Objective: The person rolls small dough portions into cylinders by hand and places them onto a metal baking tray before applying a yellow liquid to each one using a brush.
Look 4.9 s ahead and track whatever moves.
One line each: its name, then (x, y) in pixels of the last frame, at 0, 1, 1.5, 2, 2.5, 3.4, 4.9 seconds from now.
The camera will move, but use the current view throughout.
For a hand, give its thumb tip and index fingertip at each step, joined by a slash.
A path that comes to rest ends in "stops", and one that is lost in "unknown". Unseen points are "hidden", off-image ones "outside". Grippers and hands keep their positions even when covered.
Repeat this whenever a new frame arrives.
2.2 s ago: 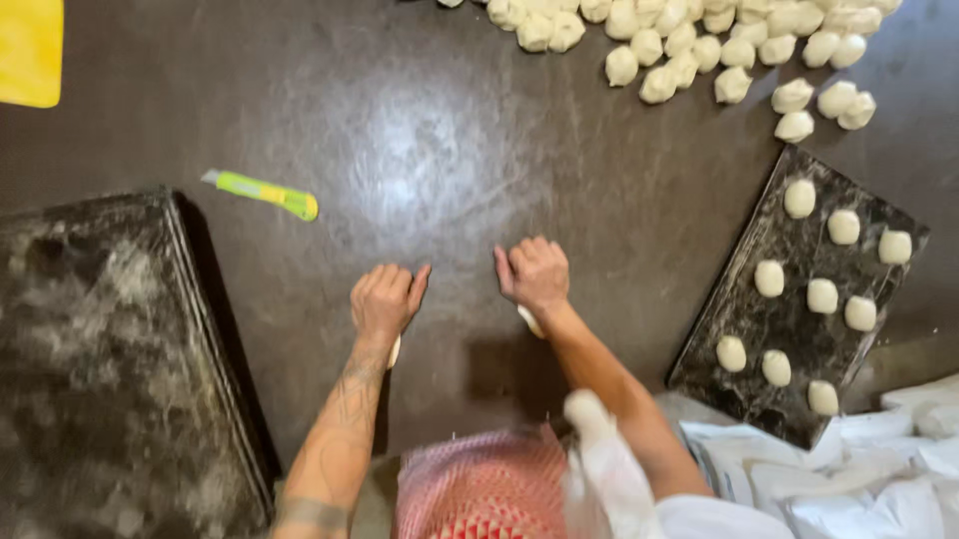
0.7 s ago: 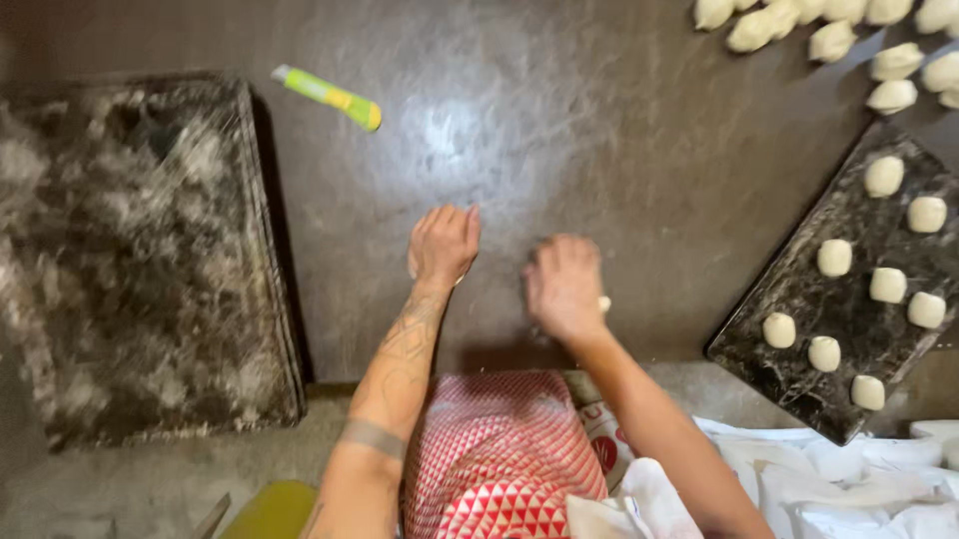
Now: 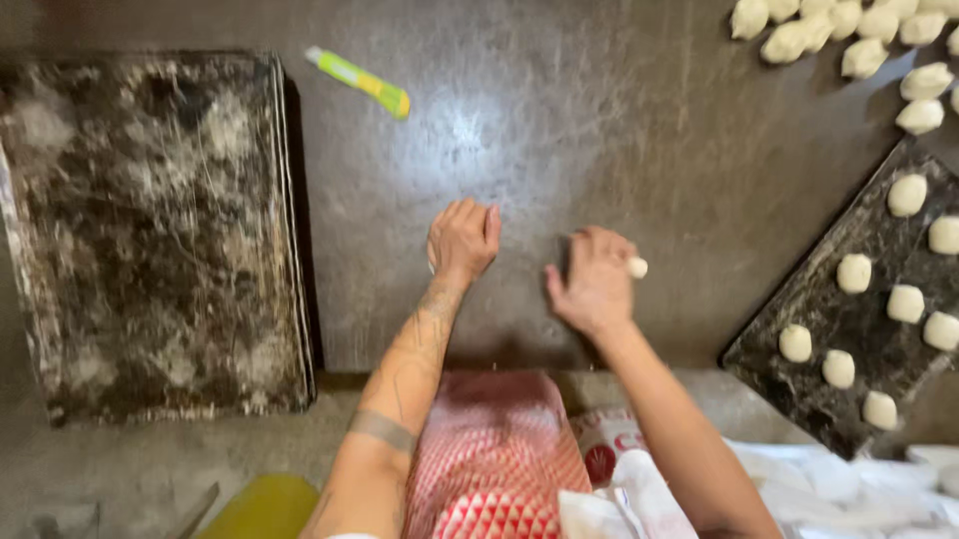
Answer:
small dough piece: (436, 262) (444, 307) (452, 263) (436, 231) (431, 265) (425, 292) hidden
small dough piece: (629, 268) (610, 306) (611, 267) (633, 235) (600, 263) hidden (592, 256)
left hand: (495, 205)/(482, 219) (489, 341)/(467, 290) (506, 251)/(483, 202) (460, 195)/(436, 143) (446, 295)/(425, 273) (494, 243)/(468, 196) (466, 255)/(457, 218)
right hand: (547, 272)/(570, 243) (573, 340)/(593, 295) (573, 255)/(595, 212) (621, 200)/(652, 155) (586, 298)/(608, 272) (579, 228)/(609, 197) (580, 252)/(620, 202)

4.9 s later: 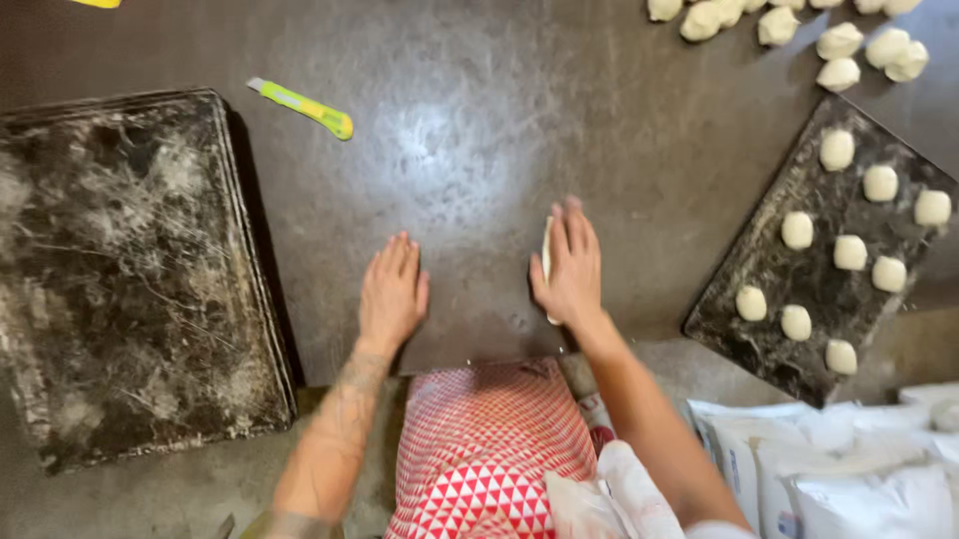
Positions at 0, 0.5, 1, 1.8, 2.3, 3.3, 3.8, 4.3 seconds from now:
small dough piece: hidden (394, 316) (403, 326) (405, 292) (303, 259) (26, 168) (49, 181) hidden
small dough piece: (548, 262) (554, 308) (559, 317) hidden hidden (288, 249) (136, 152) (136, 152)
left hand: (427, 274)/(414, 239) (429, 238)/(403, 248) (436, 263)/(408, 274) (426, 272)/(400, 283) (429, 284)/(407, 284) (43, 165)/(5, 162) (61, 190)/outside (444, 214)/(441, 192)
right hand: (535, 260)/(566, 208) (536, 234)/(550, 243) (541, 243)/(548, 258) (533, 267)/(546, 275) (528, 287)/(541, 284) (298, 266)/(292, 233) (298, 217)/(299, 162) (569, 274)/(592, 248)

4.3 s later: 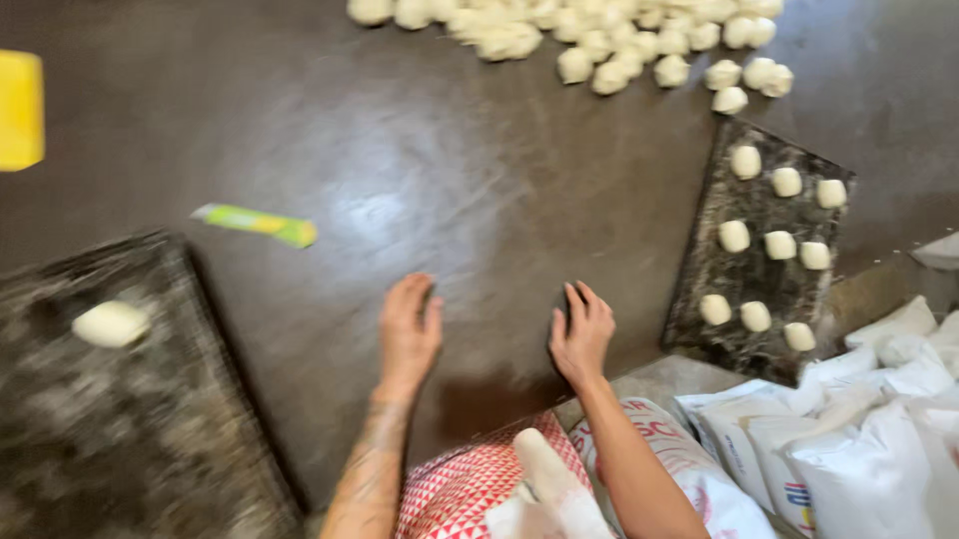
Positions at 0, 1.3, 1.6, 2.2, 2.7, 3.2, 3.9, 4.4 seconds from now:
small dough piece: (608, 78) (425, 376) (409, 354) (419, 337) (431, 379) (423, 383) (411, 388) (412, 366)
small dough piece: (628, 63) (557, 338) (557, 324) (543, 293) (554, 330) (562, 330) (574, 330) (562, 311)
left hand: (437, 298)/(429, 278) (421, 392)/(411, 357) (407, 356)/(399, 342) (431, 266)/(420, 282) (434, 313)/(423, 327) (429, 312)/(413, 330) (458, 406)/(430, 365) (459, 381)/(423, 341)
right hand: (558, 316)/(571, 288) (535, 349)/(540, 325) (549, 328)/(548, 310) (492, 246)/(512, 255) (505, 283)/(521, 289) (516, 283)/(529, 289) (542, 375)/(543, 329) (525, 347)/(532, 299)

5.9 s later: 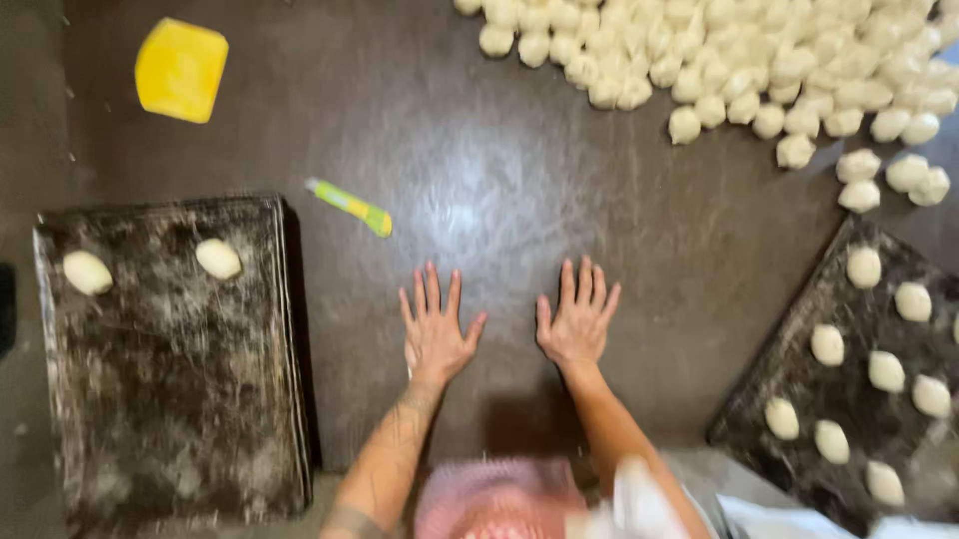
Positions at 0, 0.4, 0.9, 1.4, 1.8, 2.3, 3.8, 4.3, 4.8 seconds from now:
small dough piece: (411, 359) (408, 360) (435, 333) (429, 333) (426, 324) (423, 389) hidden hidden (417, 371)
small dough piece: hidden hidden (582, 323) (578, 329) (581, 324) (583, 401) hidden hidden (600, 387)
left hand: (478, 305)/(453, 262) (471, 315)/(447, 275) (458, 325)/(428, 286) (449, 350)/(428, 311) (456, 346)/(439, 303) (464, 305)/(443, 317) (452, 344)/(431, 343) (451, 336)/(433, 328) (405, 399)/(400, 365)
right hand: (545, 288)/(572, 252) (560, 309)/(582, 276) (574, 318)/(605, 291) (571, 343)/(605, 313) (554, 345)/(580, 301) (558, 310)/(572, 322) (557, 352)/(569, 358) (553, 337)/(567, 337) (590, 401)/(602, 370)

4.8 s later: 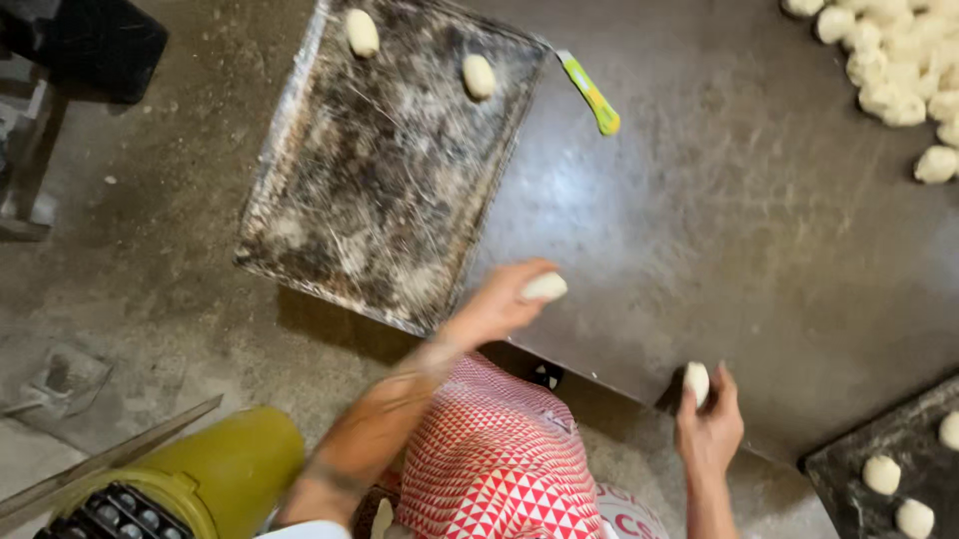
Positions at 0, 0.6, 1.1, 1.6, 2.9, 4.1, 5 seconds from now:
small dough piece: (544, 287) (334, 134) (335, 104) stops
small dough piece: (695, 382) (450, 171) (452, 165) hidden (444, 152) stops
small dough piece: (935, 163) (935, 163) (935, 163) (935, 163) (607, 248) (625, 251) (611, 258)
small dough piece: (952, 166) (952, 166) (952, 166) (952, 166) (748, 325) hidden hidden
left hand: (545, 301)/(556, 268) (353, 156)/(326, 99) (476, 162)/(467, 126) (706, 258)/(714, 228) (591, 255)/(591, 241) (643, 221)/(626, 226) (628, 240)/(599, 246)
right hand: (687, 388)/(709, 366) (433, 174)/(452, 146) (687, 366)/(720, 353) (873, 200)/(950, 173) (733, 336)/(752, 327) (715, 277)/(716, 295) (713, 291)/(714, 312)

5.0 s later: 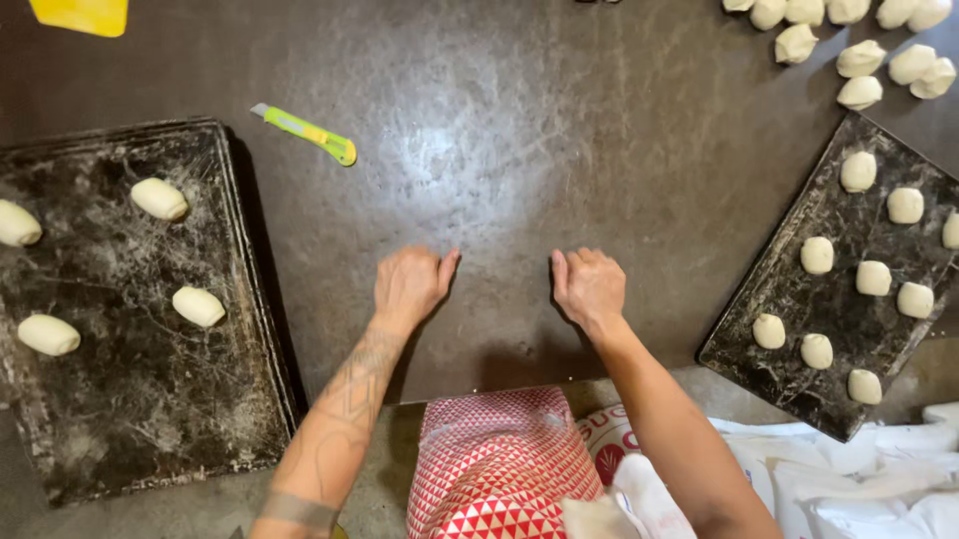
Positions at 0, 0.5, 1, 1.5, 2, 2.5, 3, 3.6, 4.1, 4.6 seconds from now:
small dough piece: (418, 308) (409, 320) (415, 270) (413, 257) (412, 314) (405, 307) (398, 301) (417, 278) (411, 300) (407, 340)
small dough piece: hidden (584, 322) (592, 262) (594, 235) (579, 295) (584, 328) (579, 299) (575, 270) (573, 288) (573, 328)
left hand: (452, 254)/(432, 271) (452, 357)/(434, 308) (470, 248)/(447, 202) (421, 213)/(388, 167) (408, 321)/(395, 301) (410, 235)/(381, 209) (462, 258)/(430, 216) (455, 290)/(421, 251) (444, 320)/(418, 282) (433, 265)/(421, 265)
right hand: (557, 255)/(569, 273) (550, 360)/(564, 315) (540, 234)/(567, 187) (590, 191)/(627, 145) (574, 300)/(586, 284) (586, 223)/(610, 189) (542, 244)/(566, 207) (562, 268)/(596, 236) (557, 301)/(594, 266) (549, 256)/(553, 250)

